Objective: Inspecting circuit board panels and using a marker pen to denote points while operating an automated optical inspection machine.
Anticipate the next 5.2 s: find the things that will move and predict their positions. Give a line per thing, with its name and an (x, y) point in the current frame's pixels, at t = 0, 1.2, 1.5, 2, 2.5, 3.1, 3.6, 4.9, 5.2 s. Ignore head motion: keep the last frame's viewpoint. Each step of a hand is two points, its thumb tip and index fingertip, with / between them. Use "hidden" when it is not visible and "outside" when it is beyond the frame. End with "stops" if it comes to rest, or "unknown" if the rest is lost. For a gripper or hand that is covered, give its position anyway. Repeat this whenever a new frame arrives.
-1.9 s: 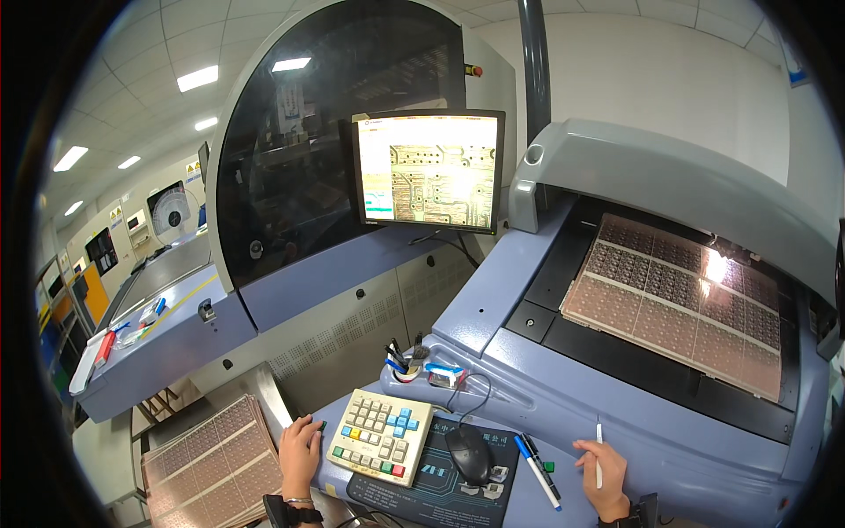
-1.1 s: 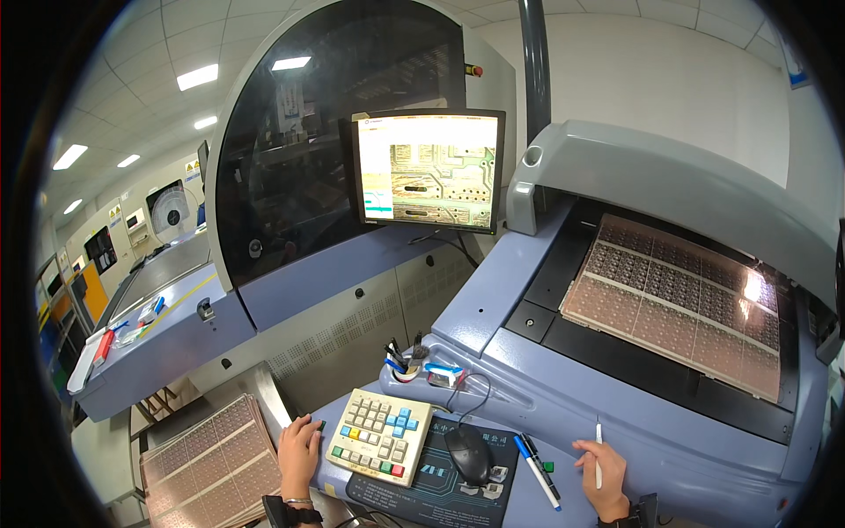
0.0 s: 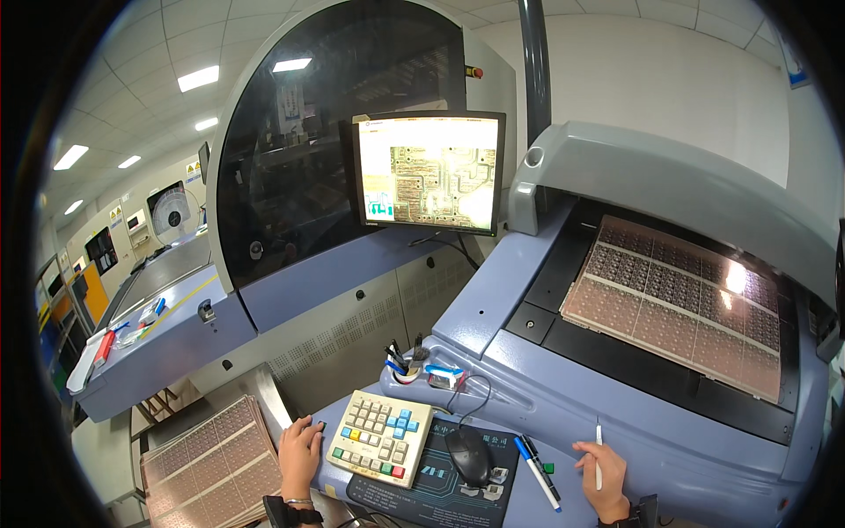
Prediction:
copper circuit board panel: (677, 298) (687, 300) (690, 301) (733, 253) (790, 269) (708, 290) (682, 298) stops
thin white pen tool: (598, 455) (673, 337) (659, 331) (744, 243) hidden hidden (772, 385) (585, 431) (583, 432)
left hand: (318, 436)/(319, 427) (273, 427)/(277, 409) (265, 397)/(278, 369) (434, 393)/(467, 367) (661, 353)/(689, 317) (632, 324)/(633, 303) (577, 371)/(583, 345) (322, 436)/(321, 426) (322, 437)/(322, 427)
right hand: (587, 453)/(583, 448) (653, 357)/(664, 323) (658, 350)/(656, 331) (734, 270)/(729, 252) (816, 338)/(817, 329) (804, 368)/(805, 358) (759, 388)/(766, 366) (576, 434)/(564, 418) (572, 441)/(560, 426)

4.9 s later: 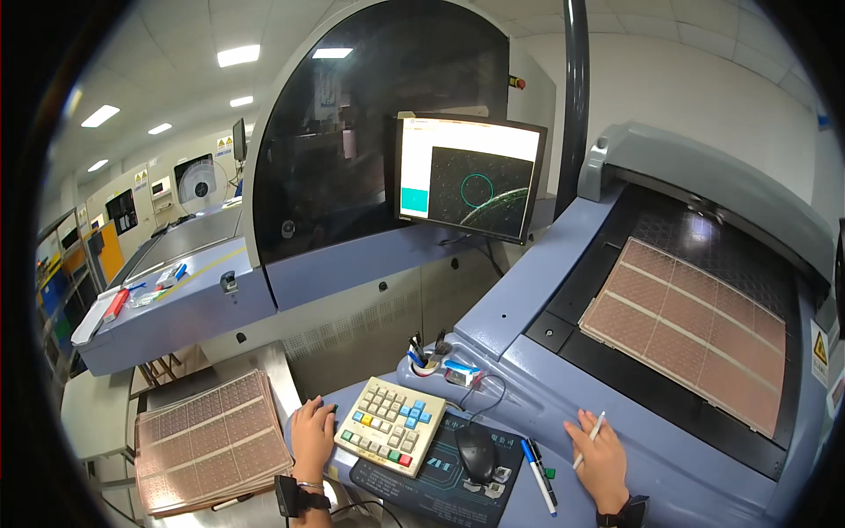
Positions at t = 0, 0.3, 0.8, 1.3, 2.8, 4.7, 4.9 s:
thin white pen tool: (589, 441) (587, 442) (588, 442) (588, 442) (769, 376) (775, 331) (779, 330)
left hand: (331, 418)/(331, 409) (330, 419)/(331, 410) (329, 418)/(330, 409) (329, 419)/(330, 409) (324, 418)/(326, 409) (301, 419)/(303, 411) (310, 415)/(313, 406)
right hand: (579, 443)/(571, 426) (575, 450)/(566, 433) (576, 449)/(567, 434) (576, 451)/(567, 435) (766, 367)/(762, 364) (773, 330)/(773, 335) (777, 332)/(777, 337)

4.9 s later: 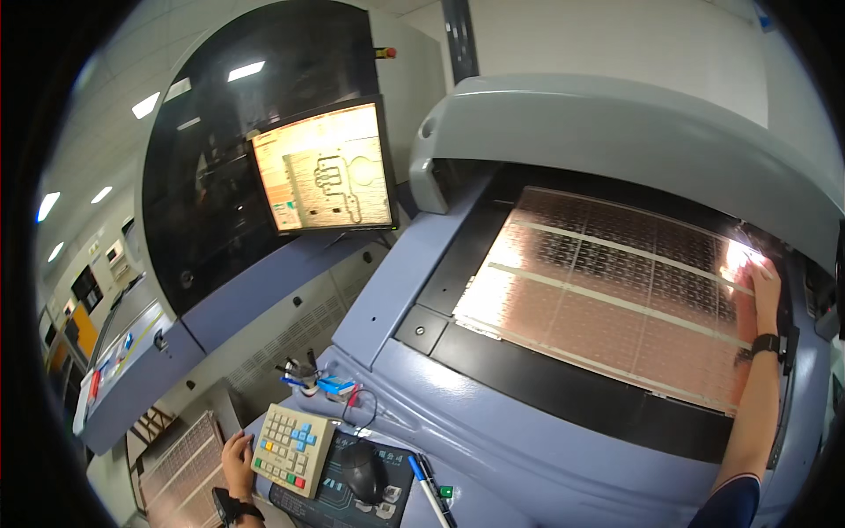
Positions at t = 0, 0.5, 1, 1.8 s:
right hand: (751, 263)/(751, 269) (748, 259)/(745, 256) (741, 261)/(739, 251) (753, 257)/(751, 257)

